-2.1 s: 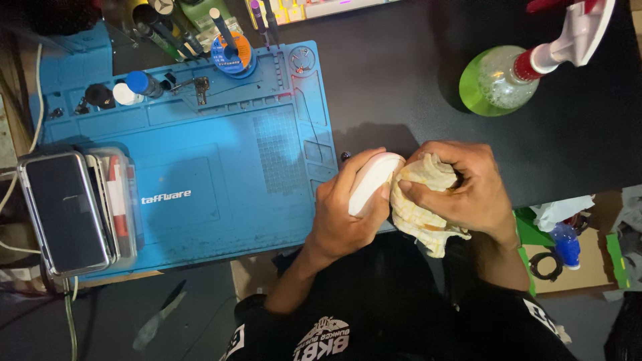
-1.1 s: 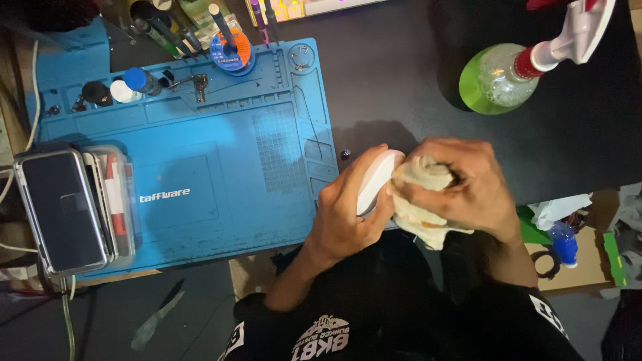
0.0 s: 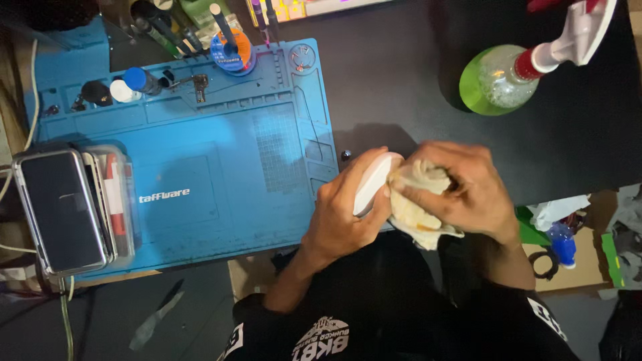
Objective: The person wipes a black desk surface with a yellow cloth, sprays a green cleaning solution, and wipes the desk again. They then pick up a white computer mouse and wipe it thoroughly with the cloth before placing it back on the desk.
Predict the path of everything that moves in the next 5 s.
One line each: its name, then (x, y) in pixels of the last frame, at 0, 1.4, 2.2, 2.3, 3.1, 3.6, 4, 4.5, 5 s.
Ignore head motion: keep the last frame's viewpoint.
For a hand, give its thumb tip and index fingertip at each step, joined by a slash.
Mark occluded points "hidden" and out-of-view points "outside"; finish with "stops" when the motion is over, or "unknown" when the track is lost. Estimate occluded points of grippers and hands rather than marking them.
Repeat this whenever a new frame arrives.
yellow cloth: (419, 204) (421, 205) (470, 192) (479, 194) (458, 207) (433, 210) (426, 202) (425, 201) (422, 208)
left hand: (387, 188)/(379, 148) (386, 191)/(380, 153) (385, 195)/(382, 156) (385, 197)/(383, 157) (390, 199)/(386, 165) (389, 197)/(384, 159) stops
right hand: (400, 182)/(404, 170) (397, 189)/(400, 174) (457, 166)/(459, 165) (470, 168)/(471, 172) (446, 187)/(447, 184) (416, 194)/(418, 187) (405, 185)/(411, 177) (404, 185)/(408, 175) (402, 197)/(408, 184)

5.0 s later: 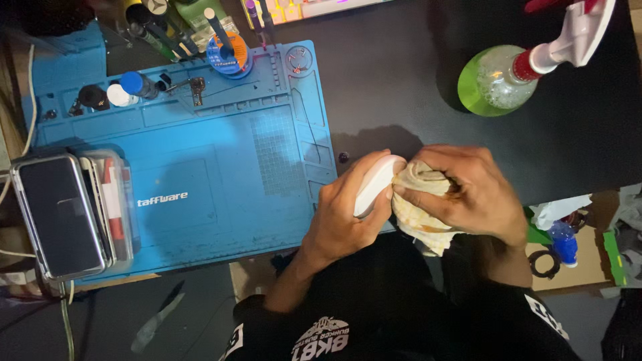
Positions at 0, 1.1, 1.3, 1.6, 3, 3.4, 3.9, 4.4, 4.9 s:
yellow cloth: (422, 206) (458, 195) (444, 202) (437, 206) (428, 210) (429, 211) (425, 211) (441, 204) (418, 202)
right hand: (402, 195)/(408, 181) (441, 172)/(444, 169) (431, 183)/(433, 180) (418, 187)/(426, 183) (407, 196)/(411, 186) (411, 195)/(415, 179) (409, 194)/(413, 179) (426, 186)/(430, 182) (397, 188)/(403, 178)

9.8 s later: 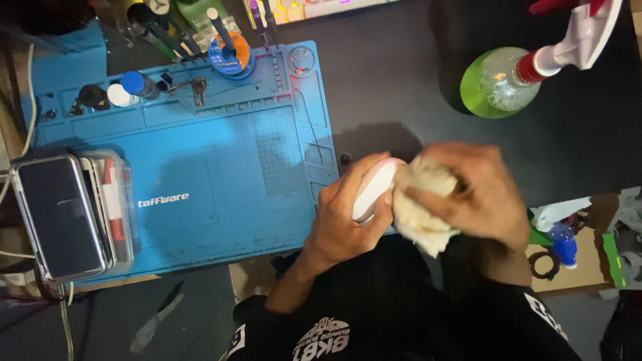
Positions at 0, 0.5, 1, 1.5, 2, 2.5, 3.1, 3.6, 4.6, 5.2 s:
white computer mouse: (377, 188) (377, 187) (372, 186) (363, 174) (364, 178) (366, 183) (370, 187) (372, 187) (364, 178) (358, 177)
yellow cloth: (424, 205) (420, 210) (434, 209) (390, 211) (391, 229) (416, 195) (415, 203) (425, 211) (380, 227) (395, 198)
left hand: (386, 195)/(383, 153) (386, 195)/(381, 154) (371, 183)/(374, 153) (337, 160)/(365, 144) (335, 160)/(366, 144) (340, 164)/(372, 149) (350, 170)/(376, 156) (349, 172)/(379, 155) (333, 173)/(376, 141) (329, 174)/(371, 138)
right hand: (406, 189)/(411, 174) (403, 189)/(406, 175) (413, 188)/(417, 178) (382, 184)/(395, 169) (376, 203)/(395, 185) (395, 174)/(410, 164) (393, 181)/(412, 177) (417, 192)/(426, 174) (367, 205)/(378, 189) (380, 178)/(392, 167)

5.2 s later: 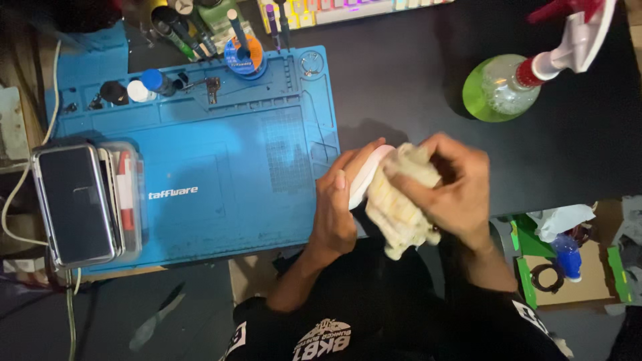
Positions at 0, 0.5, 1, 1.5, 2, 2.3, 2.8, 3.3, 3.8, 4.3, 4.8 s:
white computer mouse: (367, 178) (366, 179) (356, 179) (351, 186) (362, 191) (366, 191) (366, 193) (361, 194) (357, 192) (362, 185) (359, 178)
yellow cloth: (401, 201) (404, 212) (408, 233) (399, 243) (411, 234) (412, 216) (411, 221) (406, 222) (393, 239) (389, 234) (378, 240)
left hand: (340, 172)/(380, 142) (351, 162)/(354, 129) (350, 163)/(347, 146) (358, 167)/(352, 151) (370, 175)/(358, 153) (380, 178)/(364, 153) (383, 179)/(366, 154) (377, 178)/(364, 156) (359, 171)/(358, 154) (365, 164)/(365, 149) (354, 156)/(358, 145)
right hand: (387, 181)/(399, 171) (388, 193)/(397, 181) (387, 216)/(399, 202) (381, 225)/(392, 212) (395, 214)/(417, 205) (396, 201)/(402, 184) (395, 202)/(401, 197) (388, 205)/(397, 200) (377, 219)/(397, 208) (377, 206)/(400, 198) (359, 227)/(382, 218)

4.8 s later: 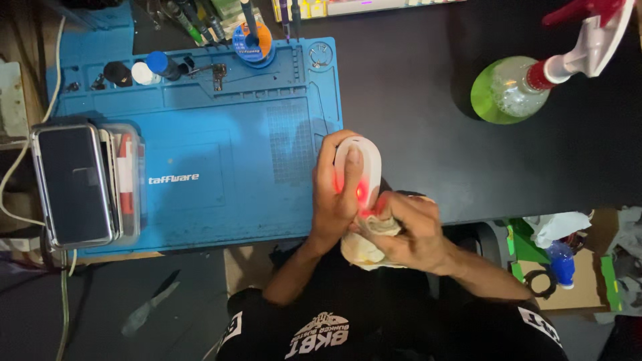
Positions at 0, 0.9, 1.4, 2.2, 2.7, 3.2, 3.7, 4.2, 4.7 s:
white computer mouse: (359, 175) (349, 177) (360, 176) (363, 183) (363, 182) (366, 183) (362, 174) (366, 175) (371, 191)
yellow cloth: (377, 238) (452, 157) (428, 182) (392, 185) (396, 176) (398, 182) (387, 224) (389, 215) (413, 179)
left hand: (355, 153)/(359, 141) (333, 147)/(348, 137) (336, 150)/(361, 136) (347, 155)/(373, 141) (340, 151)/(368, 142) (352, 155)/(376, 143) (347, 145)/(372, 139) (354, 148)/(375, 140) (357, 158)/(386, 150)
right hand: (359, 225)/(382, 216) (473, 146)/(474, 124) (430, 150)/(440, 130) (385, 172)/(399, 162) (386, 164)/(403, 155) (390, 168)/(406, 157) (379, 218)/(382, 198) (378, 201)/(391, 187) (400, 158)/(414, 157)

